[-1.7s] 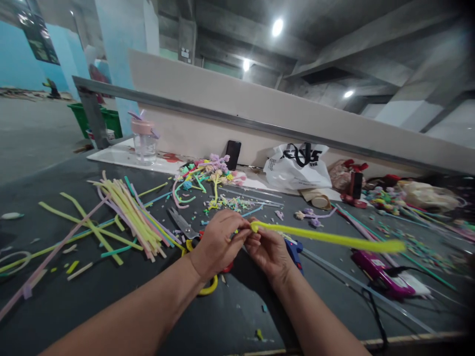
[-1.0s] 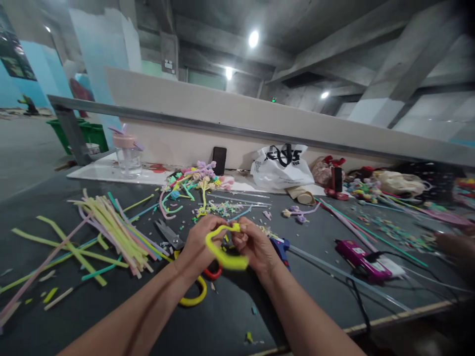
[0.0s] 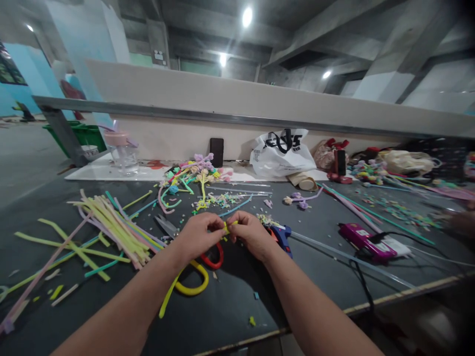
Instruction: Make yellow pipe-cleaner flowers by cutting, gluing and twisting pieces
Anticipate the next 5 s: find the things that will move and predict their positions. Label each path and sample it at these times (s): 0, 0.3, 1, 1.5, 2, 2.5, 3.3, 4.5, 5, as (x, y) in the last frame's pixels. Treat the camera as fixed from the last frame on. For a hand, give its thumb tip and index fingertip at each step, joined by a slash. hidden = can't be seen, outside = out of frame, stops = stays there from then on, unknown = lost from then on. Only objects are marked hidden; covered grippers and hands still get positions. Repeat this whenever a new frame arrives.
yellow pipe-cleaner flower: (226, 228) (229, 228) (206, 261) (205, 264) (201, 259) (205, 281) (196, 263) (192, 273) (200, 254)
left hand: (223, 232)/(223, 234) (224, 230)/(227, 235) (231, 229)/(230, 233) (230, 234)/(226, 234) (231, 232)/(230, 235) (227, 234)/(231, 241) (229, 229)/(225, 241) (230, 243)/(226, 247) (226, 229)/(226, 239)
right hand: (230, 231)/(231, 226) (229, 227)/(232, 225) (231, 228)/(235, 225) (230, 230)/(233, 226) (232, 229)/(233, 224) (232, 230)/(231, 224) (233, 229)/(229, 217) (230, 234)/(228, 229) (236, 227)/(230, 209)

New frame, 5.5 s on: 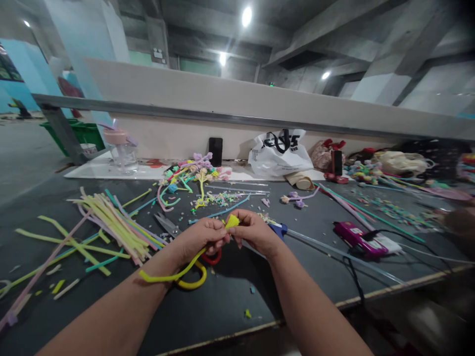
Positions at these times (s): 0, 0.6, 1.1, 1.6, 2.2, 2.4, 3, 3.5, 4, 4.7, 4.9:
yellow pipe-cleaner flower: (199, 255) (201, 258) (194, 258) (198, 258) (197, 262) (196, 265) (194, 256) (212, 264) (201, 272) (199, 267) (196, 273)
left hand: (230, 232)/(226, 242) (226, 234)/(221, 241) (224, 225)/(220, 234) (230, 228)/(222, 239) (227, 234)/(221, 245) (225, 233)/(221, 244) (230, 242)/(226, 242) (235, 238)/(230, 223) (226, 236)/(226, 241) (226, 229)/(222, 242) (228, 230)/(224, 241)
right hand: (229, 231)/(229, 227) (228, 230)/(228, 230) (231, 226)/(227, 210) (228, 225)/(228, 224) (227, 229)/(226, 230) (227, 228)/(227, 228) (230, 230)/(231, 226) (239, 219)/(240, 218) (230, 231)/(230, 228) (231, 225)/(229, 220) (229, 223)/(231, 225)

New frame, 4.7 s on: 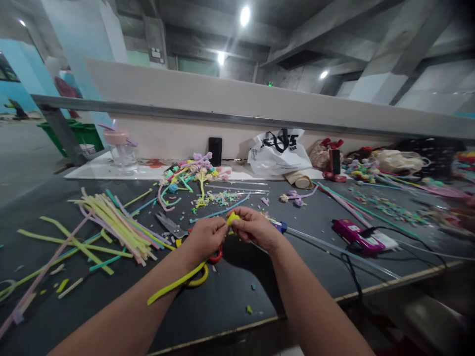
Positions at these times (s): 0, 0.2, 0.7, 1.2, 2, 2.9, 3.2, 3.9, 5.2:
yellow pipe-cleaner flower: (202, 265) (199, 270) (206, 267) (206, 262) (206, 265) (207, 269) (211, 270) (212, 265) (163, 270)
red and yellow scissors: (182, 240) (182, 240) (182, 240) (182, 240) (182, 240) (182, 240) (182, 240) (182, 240) (237, 266)
left hand: (228, 228)/(223, 241) (229, 229)/(226, 239) (229, 229)/(227, 243) (232, 225)/(227, 237) (237, 229)/(228, 240) (232, 228)/(227, 241) (232, 234)/(226, 243) (232, 229)/(226, 238) (166, 278)/(175, 284)
right hand: (232, 223)/(230, 219) (231, 222)/(232, 223) (228, 224)/(230, 225) (233, 222)/(228, 216) (234, 219)/(226, 219) (226, 224)/(229, 226) (226, 224)/(229, 226) (230, 217)/(227, 217) (224, 313)/(225, 257)

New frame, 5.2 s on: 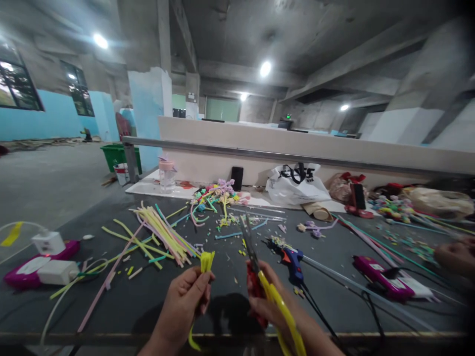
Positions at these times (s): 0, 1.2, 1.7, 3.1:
yellow pipe-cleaner flower: (206, 267) (202, 289) (205, 294) (213, 281)
red and yellow scissors: (258, 274) (248, 306) (243, 315) (239, 308)
left hand: (209, 272)/(212, 281) (202, 299)/(203, 316) (207, 307)/(200, 321) (207, 301)/(212, 311)
right hand: (249, 306)/(248, 268) (246, 331)/(240, 291) outside/(237, 305) (244, 338)/(241, 295)

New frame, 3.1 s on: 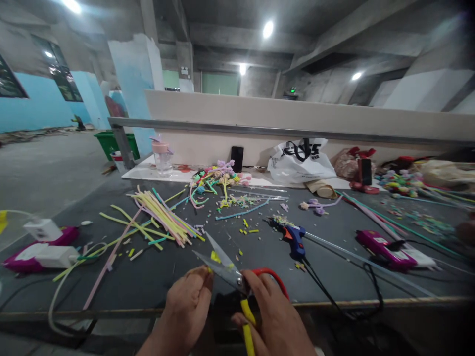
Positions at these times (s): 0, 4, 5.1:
yellow pipe-cleaner flower: (214, 260) (218, 287) (220, 293)
red and yellow scissors: (241, 284) (250, 305) (255, 301)
left hand: (208, 279)/(213, 288) (215, 297)/(220, 313) (220, 300)/(221, 322)
right hand: (246, 311)/(243, 272) (255, 344)/(241, 292) (256, 336)/(247, 299)

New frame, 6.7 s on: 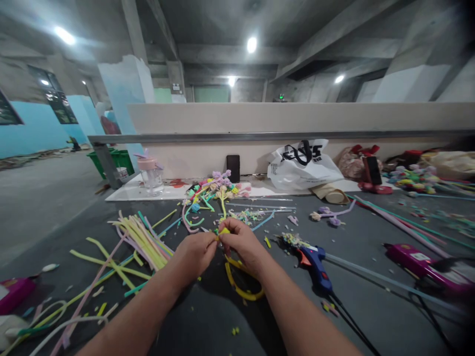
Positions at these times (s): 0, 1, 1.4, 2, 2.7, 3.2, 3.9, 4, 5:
yellow pipe-cleaner flower: (223, 233) (225, 237) (226, 239) (219, 230) stops
left hand: (215, 243)/(216, 252) (223, 243)/(217, 256) (225, 247)/(217, 260) (221, 235)/(220, 247) (219, 231)/(219, 240) (218, 231)/(218, 242) (219, 233)/(218, 244) (219, 234)/(218, 245) (218, 236)/(216, 248)
right hand: (221, 240)/(220, 233) (223, 245)/(220, 238) (225, 248)/(221, 239) (233, 222)/(231, 220) (229, 231)/(219, 224) (228, 231)/(217, 224) (228, 228)/(222, 226) (228, 228)/(223, 226) (222, 232)/(224, 232)

